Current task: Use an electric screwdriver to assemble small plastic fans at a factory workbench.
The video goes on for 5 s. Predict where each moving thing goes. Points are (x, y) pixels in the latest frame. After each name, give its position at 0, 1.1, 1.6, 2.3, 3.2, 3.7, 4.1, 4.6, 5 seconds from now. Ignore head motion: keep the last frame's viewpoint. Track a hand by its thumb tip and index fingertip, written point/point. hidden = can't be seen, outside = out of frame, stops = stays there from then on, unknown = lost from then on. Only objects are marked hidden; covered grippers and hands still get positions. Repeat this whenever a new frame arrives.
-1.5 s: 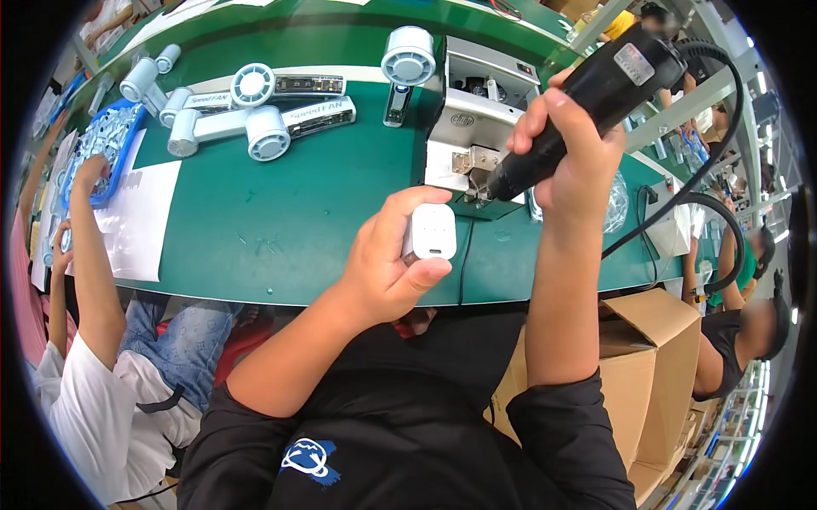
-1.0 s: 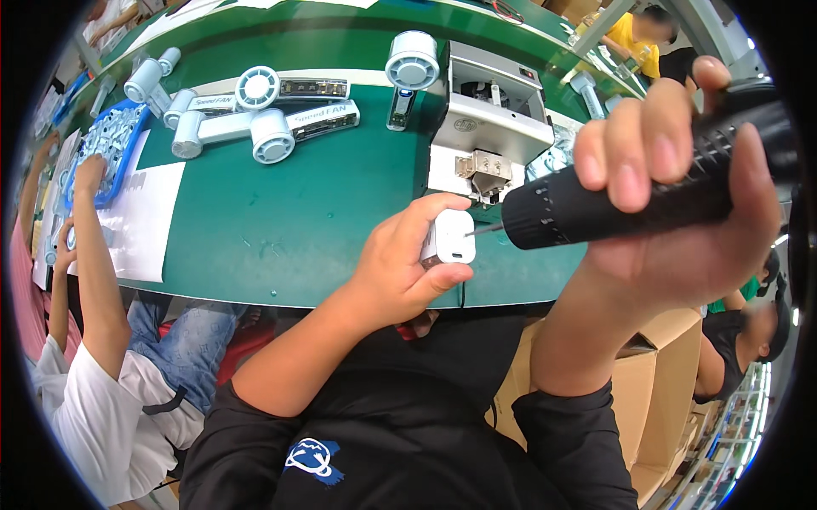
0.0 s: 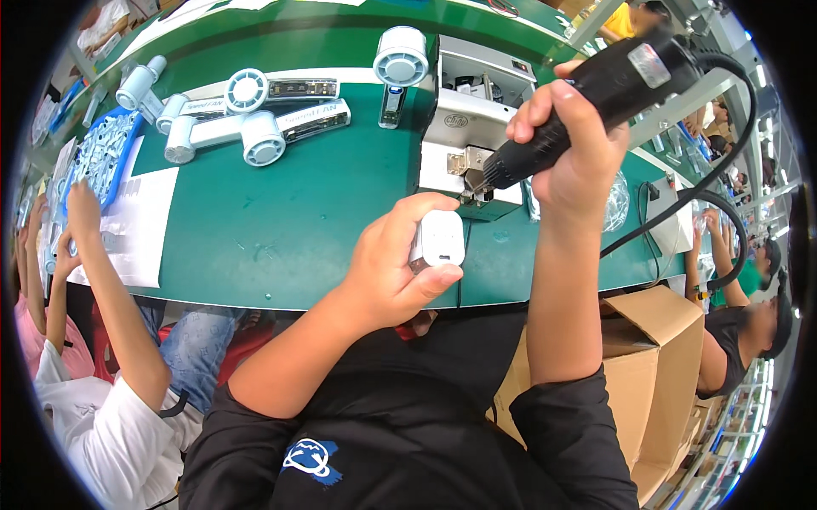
black electric screwdriver: (590, 108) (665, 169) (635, 126) (645, 170) (651, 146) (634, 141) (634, 220) (588, 134) (579, 94)
light blue handheld fan: (435, 242) (443, 242) (447, 242) (441, 243) (450, 242) (437, 235) (190, 188) stops
left hand: (463, 272)/(445, 207) (469, 278)/(450, 212) (472, 277)/(453, 211) (469, 277)/(450, 208) (474, 279)/(459, 212) (458, 266)/(446, 208) (233, 126)/(205, 128) (241, 170)/(234, 144) (365, 98)/(365, 91)
right hand: (559, 89)/(556, 66) (738, 151)/(684, 48) (706, 72)/outside (757, 144)/outside (762, 214)/outside (714, 89)/(640, 19) (596, 263)/(607, 166) (477, 233)/(493, 202) (577, 378)/(588, 356)

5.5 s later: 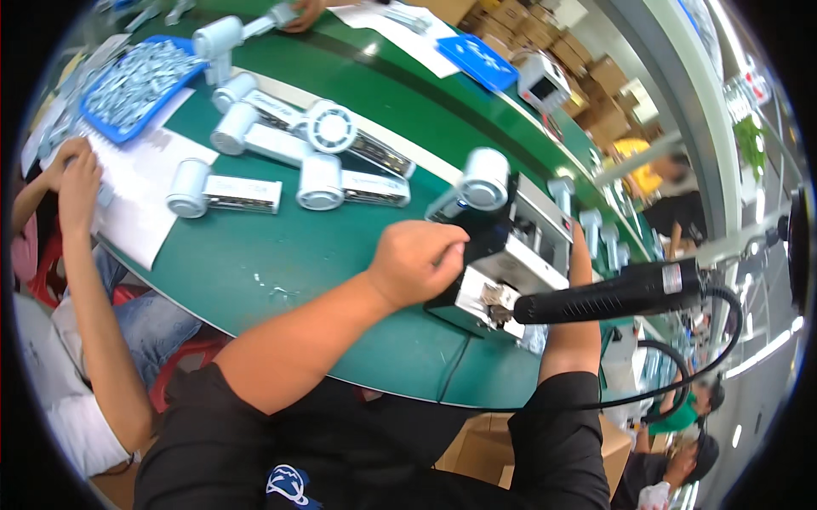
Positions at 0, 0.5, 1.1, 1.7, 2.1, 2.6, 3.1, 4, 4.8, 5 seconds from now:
black electric screwdriver: (613, 296) (613, 296) (613, 296) (613, 296) (613, 296) (613, 296) (615, 306) (619, 324) (638, 373) (637, 379)
light blue handheld fan: hidden (571, 201) (580, 458) (465, 352) (460, 382) (446, 365) (445, 368) (460, 371) (464, 372) (471, 374)
small plastic end cap: hidden hidden hidden hidden (520, 408) (438, 349) (436, 356) (449, 364) (469, 375) (475, 377)
left hand: (456, 245)/(460, 240) (445, 244)/(449, 240) outside/(583, 443) (460, 369)/(465, 318) (452, 425)/(466, 329) (446, 375)/(447, 324) (443, 390)/(443, 327) (459, 398)/(459, 337) (469, 403)/(482, 347) (475, 406)/(487, 349)
right hand: (558, 223)/(555, 216) (568, 204)/(581, 193) (559, 489)/(580, 454) (559, 291)/(558, 291) (535, 411)/(558, 374) (621, 295)/(631, 267) (593, 273)/(597, 251) (599, 310)/(596, 270) (670, 399)/(677, 330) (663, 416)/(677, 346)

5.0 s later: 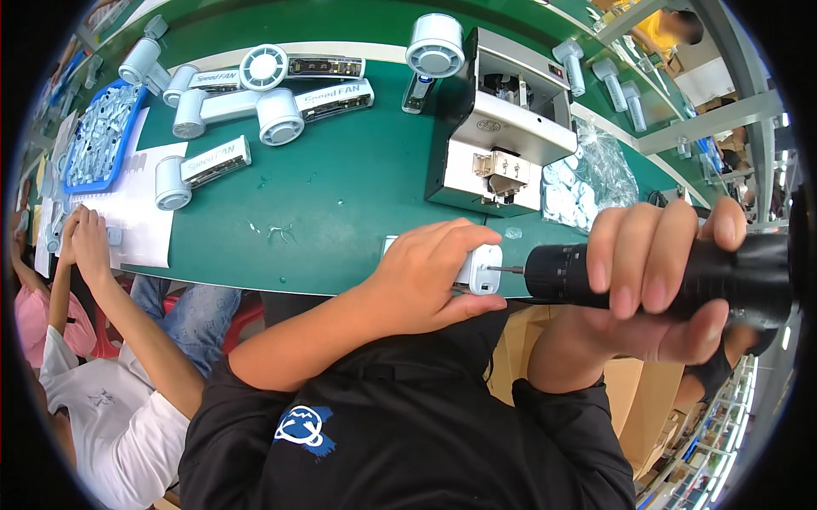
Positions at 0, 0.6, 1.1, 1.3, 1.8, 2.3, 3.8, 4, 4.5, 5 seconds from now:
black electric screwdriver: (664, 274) (614, 148) (661, 250) (661, 246) (665, 244) (670, 253) (627, 103) stops
light blue handheld fan: (465, 268) (452, 267) (460, 265) (463, 267) (465, 265) (472, 268) (235, 205) stops
light blue handheld fan: hidden hidden hidden hidden hidden hidden hidden hidden (648, 314) (418, 245)
small plastic end cap: (485, 269) (463, 268) (474, 265) (478, 266) (477, 262) (482, 264) hidden hidden hidden hidden
left hand: (493, 303)/(491, 234) (479, 308)/(470, 230) (487, 305)/(475, 237) (490, 305)/(480, 238) (489, 301)/(478, 237) (492, 300)/(483, 239) (376, 184)/(377, 180) (375, 184)/(376, 181) (484, 324)/(502, 296) (444, 264)/(437, 222)
right hand: (711, 341)/(726, 222) (593, 135)/(592, 101) (738, 299)/(735, 181) (733, 294)/(728, 180) (719, 310)/(731, 166) (711, 323)/(731, 197) (559, 61)/(561, 57) (529, 73)/(529, 65) (666, 324)/(679, 295) (599, 155)/(597, 152)

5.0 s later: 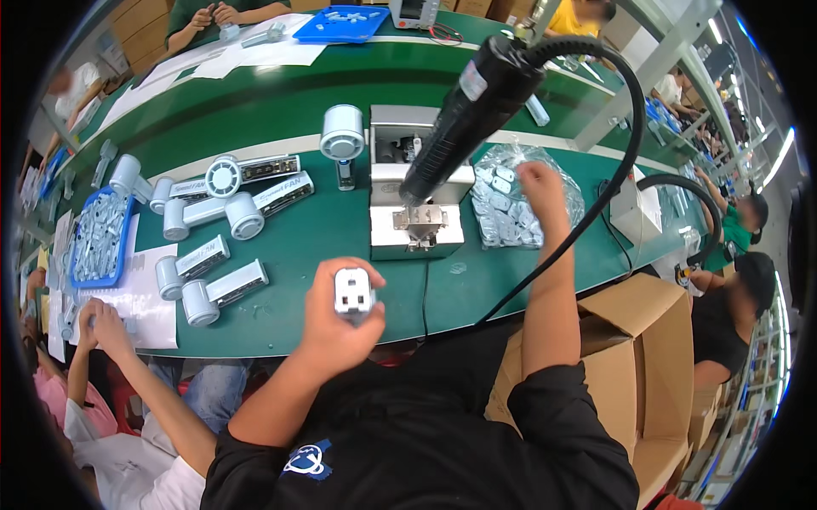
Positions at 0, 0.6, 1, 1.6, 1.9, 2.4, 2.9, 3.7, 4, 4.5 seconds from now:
black electric screwdriver: (470, 117) (470, 117) (470, 117) (484, 150) (476, 157) (521, 244) (504, 247) (491, 181) (533, 219) (607, 162)
light blue handheld fan: (354, 295) (371, 302) (378, 315) (378, 295) (383, 296) (400, 295) (406, 297) (397, 298) stops
small plastic end cap: hidden (642, 260) (382, 308) (382, 292) (387, 293) (407, 292) (416, 295) (403, 295) (412, 293) (405, 295)
left hand: (380, 306)/(362, 274) (389, 326)/(385, 273) (399, 344)/(395, 285) (397, 321)/(388, 266) (404, 322)/(390, 266) (428, 323)/(409, 267) (434, 324)/(416, 269) (422, 324)/(402, 270) (430, 323)/(405, 272) (422, 326)/(400, 271)
right hand: (522, 170)/(521, 168) (638, 251)/(628, 236) (385, 298)/(387, 242) (454, 148)/(456, 111) (441, 169)/(444, 135) (611, 265)/(548, 137) (551, 288)/(515, 171) (470, 195)/(464, 150) (618, 234)/(563, 121) (603, 127)/(603, 100)

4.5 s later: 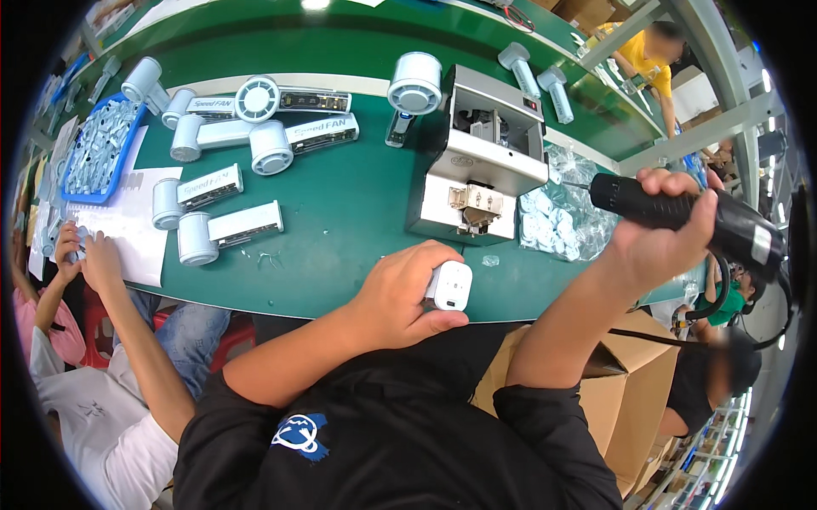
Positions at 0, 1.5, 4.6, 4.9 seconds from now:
black electric screwdriver: (687, 219) (629, 262) (656, 178) (656, 178)
light blue handheld fan: (444, 287) (449, 289) (158, 151) (158, 151)
light blue handheld fan: (555, 93) (555, 93) (558, 104) (650, 423)
right hand: (700, 190)/(700, 161) (694, 293)/(683, 186) (584, 89)/(592, 87) (631, 430)/(651, 401)

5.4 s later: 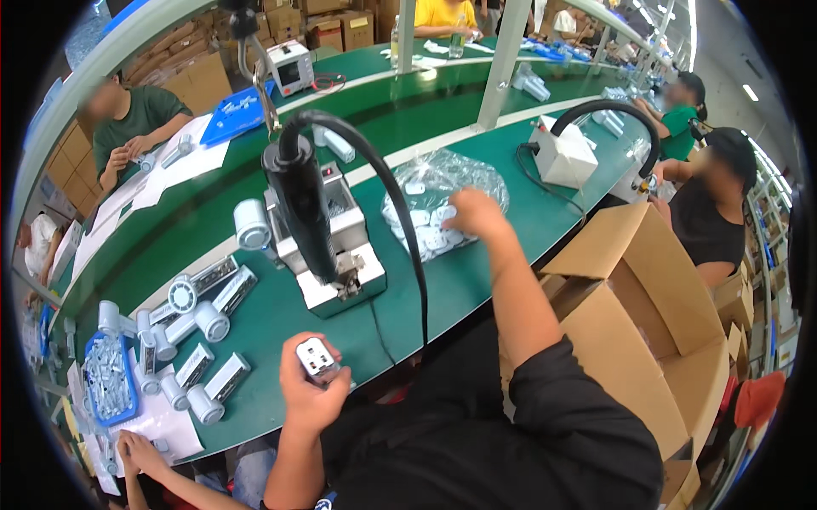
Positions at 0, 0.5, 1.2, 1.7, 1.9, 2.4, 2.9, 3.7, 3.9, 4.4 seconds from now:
black electric screwdriver: (301, 207) (301, 207) (281, 217) (272, 234) (268, 244) (270, 244) (321, 275) (299, 270) (268, 252) (293, 267)
light blue handheld fan: (318, 362) (338, 388) (304, 358) (311, 358) stops
small plastic end cap: hidden (380, 362) (304, 353) (323, 354) (323, 354) (323, 353) (339, 344) stops
left hand: (343, 369)/(317, 339) (317, 391)/(347, 357) (310, 374)/(308, 327) (340, 376)/(320, 331) unknown
right hand: (445, 224)/(450, 208) (405, 353)/(392, 354) (314, 238)/(319, 178) (307, 212)/(308, 195) (308, 226)/(305, 207) (310, 221)/(307, 201) (391, 239)/(292, 183) (360, 232)/(307, 195) (324, 211)/(309, 195) (367, 229)/(315, 194)

